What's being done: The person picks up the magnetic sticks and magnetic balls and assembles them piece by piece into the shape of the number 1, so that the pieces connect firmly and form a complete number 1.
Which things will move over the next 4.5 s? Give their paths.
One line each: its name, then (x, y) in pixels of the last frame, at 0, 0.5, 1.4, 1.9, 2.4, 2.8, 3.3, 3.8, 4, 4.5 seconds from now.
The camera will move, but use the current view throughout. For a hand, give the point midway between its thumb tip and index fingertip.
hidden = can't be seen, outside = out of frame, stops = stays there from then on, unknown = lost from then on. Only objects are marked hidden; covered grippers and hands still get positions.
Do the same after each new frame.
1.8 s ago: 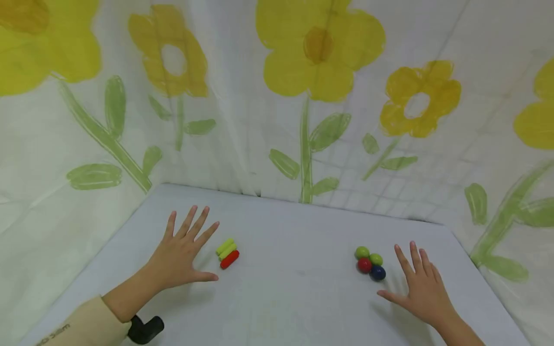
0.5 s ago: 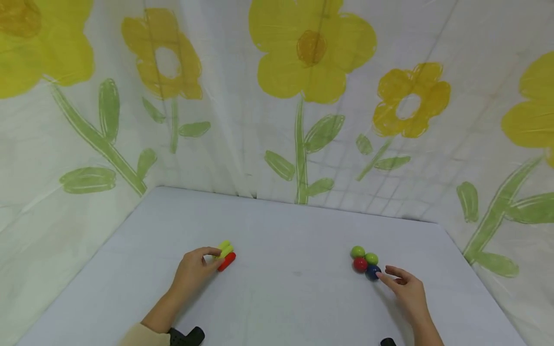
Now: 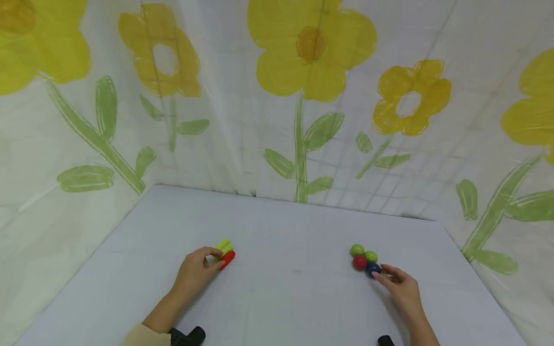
red magnetic stick: (227, 259) (228, 259) (232, 262) (246, 264) (259, 268) (274, 273) (292, 277) (300, 279) stops
blue magnetic ball: (372, 270) (372, 270) (376, 271) (379, 271) (383, 269) (382, 266) (370, 262) (351, 258) (344, 255) (321, 248)
left hand: (219, 260) (222, 264) (226, 266) (238, 271) (253, 274) (270, 278) (288, 282) (297, 284) stops
right hand: (375, 270) (373, 267) (373, 272) (376, 272) (379, 269) (378, 267) (364, 262) (346, 260) (339, 258) (316, 249)

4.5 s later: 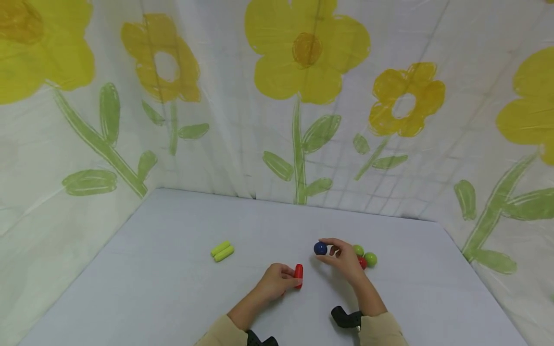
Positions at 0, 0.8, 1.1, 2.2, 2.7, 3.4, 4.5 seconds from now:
blue magnetic ball: (320, 249) (302, 252) (300, 254) (299, 256) stops
right hand: (315, 249) (296, 253) (296, 255) (297, 255) (312, 258) (332, 261) (358, 261)

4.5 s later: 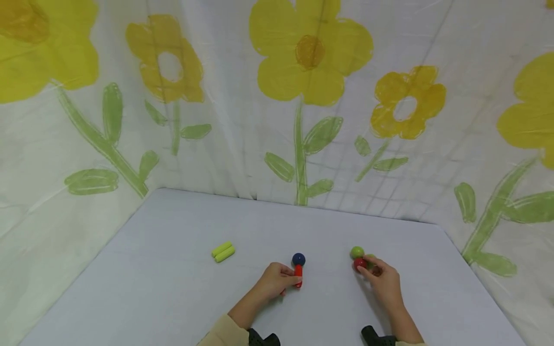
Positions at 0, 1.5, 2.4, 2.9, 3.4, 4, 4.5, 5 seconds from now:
red magnetic ball: (359, 264) (341, 276) (315, 283) (307, 290) (301, 293) stops
right hand: (359, 263) (338, 277) (311, 285) (302, 291) (295, 295) stops

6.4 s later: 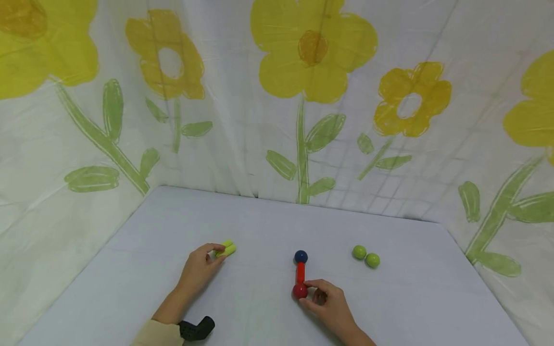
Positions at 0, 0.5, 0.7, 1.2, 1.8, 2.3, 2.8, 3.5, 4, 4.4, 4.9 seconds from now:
red magnetic stick: (300, 274) (300, 274) (300, 274) (300, 274) (300, 272) (299, 268) (298, 261) (298, 256) stops
blue magnetic ball: (300, 257) (300, 257) (300, 257) (300, 257) (300, 255) (299, 252) (299, 246) (298, 242) stops
red magnetic ball: (299, 291) (300, 291) (300, 291) (300, 291) (299, 290) (299, 285) (298, 276) (297, 272) stops
yellow magnetic stick: (227, 252) (231, 254) (232, 259) (231, 260) (234, 259) (248, 267) (265, 276) (278, 288) (288, 288) (289, 289) (293, 290)
left hand: (221, 254) (223, 258) (225, 261) (227, 261) (231, 261) (244, 265) (263, 277) (278, 288) (286, 289) (286, 289) (291, 292)
right hand: (298, 293) (298, 293) (298, 292) (298, 292) (298, 291) (297, 286) (296, 278) (296, 272) stops

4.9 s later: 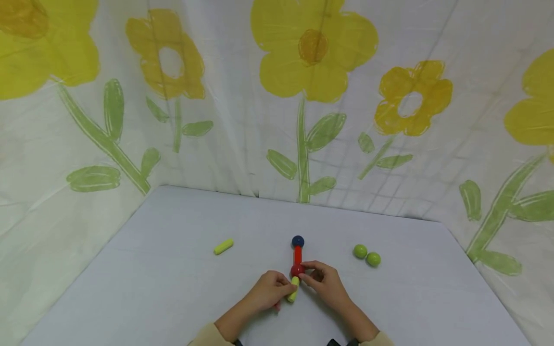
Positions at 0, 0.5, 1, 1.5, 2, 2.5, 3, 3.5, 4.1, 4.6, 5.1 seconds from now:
right hand: (296, 271) (296, 271) (296, 271) (297, 270) (316, 261) (349, 251) (367, 252) (370, 257) (372, 258) (374, 260) (375, 262)

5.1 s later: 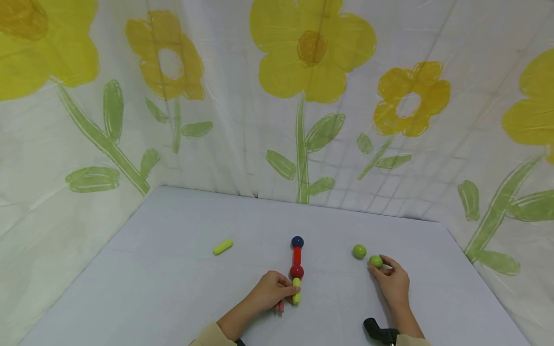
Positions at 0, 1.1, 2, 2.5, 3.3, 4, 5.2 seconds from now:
green magnetic ball: (376, 262) (360, 272) (335, 284) (320, 295) (299, 313) (296, 310) (295, 308)
left hand: (294, 293) (295, 293) (294, 291) (294, 291) (294, 291) (295, 291) (273, 266)
right hand: (374, 262) (356, 273) (330, 285) (314, 296) (294, 313) (290, 310) (291, 308)

